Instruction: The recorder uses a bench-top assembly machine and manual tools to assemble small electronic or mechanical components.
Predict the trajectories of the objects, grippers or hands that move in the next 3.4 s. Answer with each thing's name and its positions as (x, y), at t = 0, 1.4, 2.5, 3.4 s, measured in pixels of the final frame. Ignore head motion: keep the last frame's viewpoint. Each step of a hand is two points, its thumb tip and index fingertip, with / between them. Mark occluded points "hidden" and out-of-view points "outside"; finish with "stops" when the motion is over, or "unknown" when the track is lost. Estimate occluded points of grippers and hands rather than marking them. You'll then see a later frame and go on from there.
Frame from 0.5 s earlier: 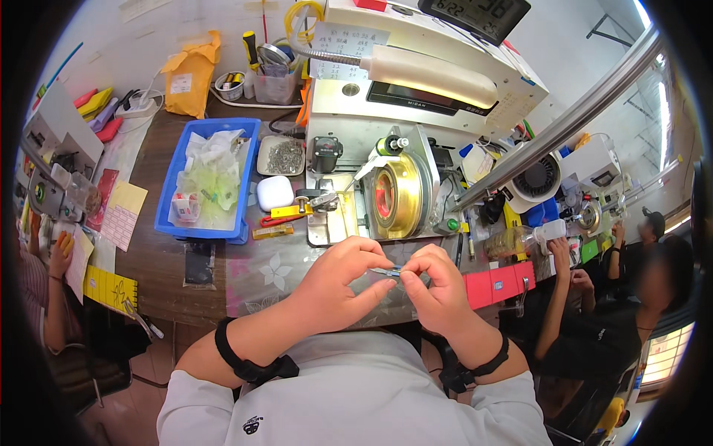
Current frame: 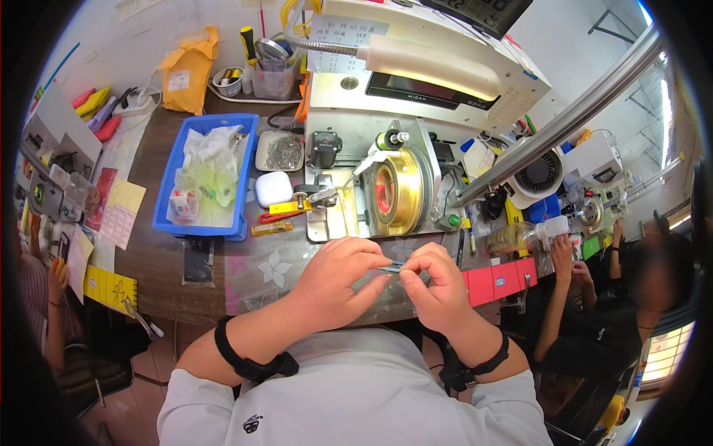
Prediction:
left hand: (382, 280)/(385, 265) (375, 289)/(379, 284) (406, 322)/(409, 320) (385, 310)/(400, 304)
right hand: (402, 275)/(407, 273) (498, 196)/(489, 206) (658, 95)/(651, 95) (578, 133)/(576, 126)

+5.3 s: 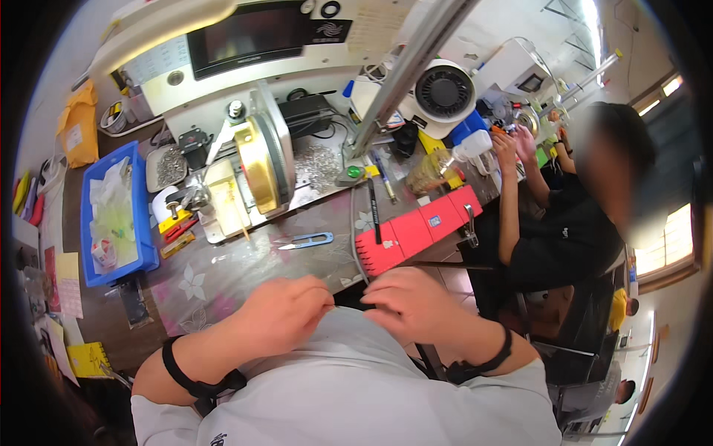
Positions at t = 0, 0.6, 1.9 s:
left hand: (311, 300)/(315, 297) (338, 320)/(341, 307) (284, 245)/(326, 237)
right hand: (382, 311)/(383, 299) (375, 305)/(371, 299) (460, 240)/(466, 225)

